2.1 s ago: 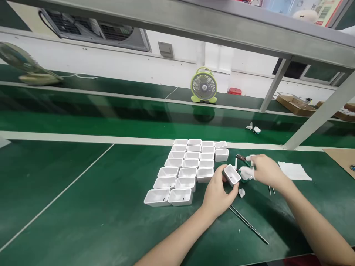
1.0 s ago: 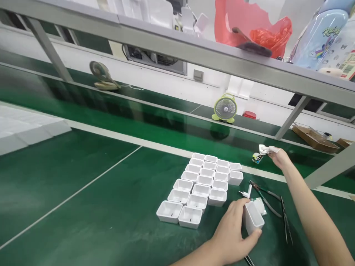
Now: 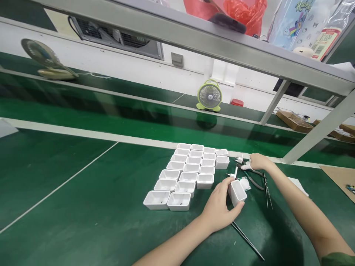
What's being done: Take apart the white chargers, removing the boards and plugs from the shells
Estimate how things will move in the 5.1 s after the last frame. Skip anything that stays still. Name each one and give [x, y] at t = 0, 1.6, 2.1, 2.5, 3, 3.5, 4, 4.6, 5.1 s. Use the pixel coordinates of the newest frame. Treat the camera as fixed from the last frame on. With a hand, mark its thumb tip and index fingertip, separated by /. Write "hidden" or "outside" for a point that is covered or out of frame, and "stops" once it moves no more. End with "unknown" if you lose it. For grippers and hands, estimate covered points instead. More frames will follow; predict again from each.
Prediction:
white charger shell: [237, 193] [236, 220] [236, 220] [237, 220] [237, 220] [237, 222] [238, 221] [238, 225] [259, 231]
circuit board with white plug: [244, 163] [256, 197] [254, 197] [253, 197] [252, 196] [251, 199] [251, 198] [246, 201] [274, 217]
left hand: [239, 203]/[236, 181] [236, 195]/[246, 224] [237, 195]/[246, 222] [237, 196]/[243, 223] [237, 196]/[243, 222] [237, 197]/[243, 224] [237, 196]/[244, 222] [240, 199]/[248, 226] [241, 190]/[246, 203]
right hand: [244, 159]/[248, 161] [256, 237]/[246, 196] [256, 235]/[246, 196] [258, 236]/[247, 198] [260, 232]/[248, 198] [262, 233]/[248, 201] [260, 222]/[251, 202] [260, 237]/[246, 205] [273, 247]/[272, 226]

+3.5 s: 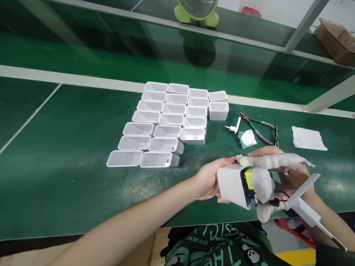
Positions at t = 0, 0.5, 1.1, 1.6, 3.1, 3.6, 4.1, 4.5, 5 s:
white charger shell: [233, 186] [233, 185] [233, 194] [259, 195] [275, 191] [289, 198] [340, 211] [278, 187] [285, 216]
circuit board with white plug: [261, 185] [262, 186] [252, 197] [284, 194] [282, 186] [315, 203] [300, 191] [292, 184] [300, 200]
left hand: [236, 157]/[240, 190] [236, 157]/[241, 188] [239, 159]/[246, 189] [241, 152]/[246, 163] [288, 213]/[276, 193] [270, 194]/[268, 172] [266, 192]/[268, 178] [264, 188]/[267, 179] [285, 248]/[298, 204]
right hand: [266, 211]/[250, 166] [265, 197]/[255, 169] [262, 218]/[247, 182] [274, 212]/[277, 193] [274, 197]/[278, 185] [293, 207]/[303, 198] [292, 201]/[291, 190] [288, 199]/[289, 190] [298, 210]/[276, 184]

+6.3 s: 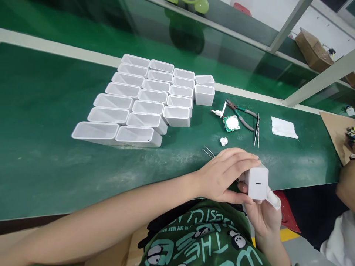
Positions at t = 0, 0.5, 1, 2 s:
white charger shell: [258, 183] [253, 176] [248, 173] [216, 156]
metal tweezers: [257, 130] [257, 130] [257, 130] [278, 130]
left hand: [254, 204]/[263, 166] [255, 201]/[264, 157] [255, 193]/[251, 164] [227, 177]/[229, 148]
right hand: [260, 186]/[255, 174] [263, 176]/[256, 164] [272, 142]/[258, 143] [266, 143]/[270, 134]

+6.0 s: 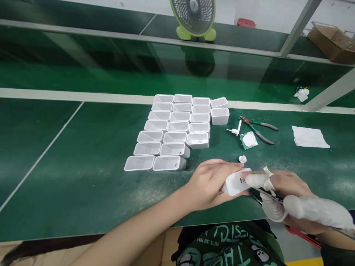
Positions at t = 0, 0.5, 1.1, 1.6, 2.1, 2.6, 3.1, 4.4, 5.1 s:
white charger shell: [237, 183] [238, 184] [237, 186] [236, 187] [239, 181] [239, 192] [232, 167] [233, 177] [217, 187]
circuit board with white plug: hidden hidden hidden hidden hidden hidden [224, 196] [214, 194] hidden
metal tweezers: hidden hidden [285, 199] [285, 199] [319, 162] [284, 143] [291, 140] stops
left hand: [250, 197]/[247, 171] [250, 198]/[247, 173] [251, 201]/[247, 177] [250, 198]/[245, 179] [250, 200]/[250, 171] [250, 213]/[256, 181] [229, 170]/[237, 154] [242, 173]/[232, 178] [204, 150]/[209, 153]

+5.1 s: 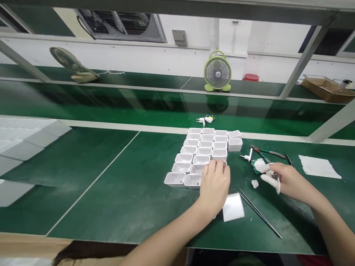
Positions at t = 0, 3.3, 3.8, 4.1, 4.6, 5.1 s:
white charger shell: [220, 163] [251, 187] [251, 187] [251, 187] [255, 197] [318, 225]
circuit board with white plug: [260, 166] hidden [272, 189] [273, 193] [274, 204] [308, 209]
left hand: [223, 171]/[227, 174] [253, 197]/[258, 171] [254, 199]/[258, 171] [255, 198]/[258, 170] [261, 217]/[262, 174] [299, 226]/[314, 221]

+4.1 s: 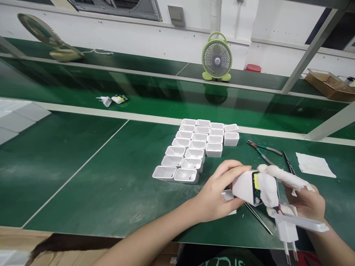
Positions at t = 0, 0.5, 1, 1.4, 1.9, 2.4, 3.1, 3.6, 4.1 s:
white charger shell: [245, 187] [247, 198] [306, 226] [287, 217] [283, 217] [307, 221] [289, 232] [286, 228] [284, 228]
circuit board with white plug: [267, 195] [267, 208] [296, 209] [292, 209] [290, 209] [334, 227] hidden hidden [271, 222]
left hand: [248, 198]/[254, 170] [253, 219]/[258, 173] [292, 229]/[307, 225] [289, 232]/[294, 223] [299, 238]/[290, 206] [273, 221]/[282, 204] outside/[289, 206] [293, 263]/[286, 205] [288, 264]/[277, 209]

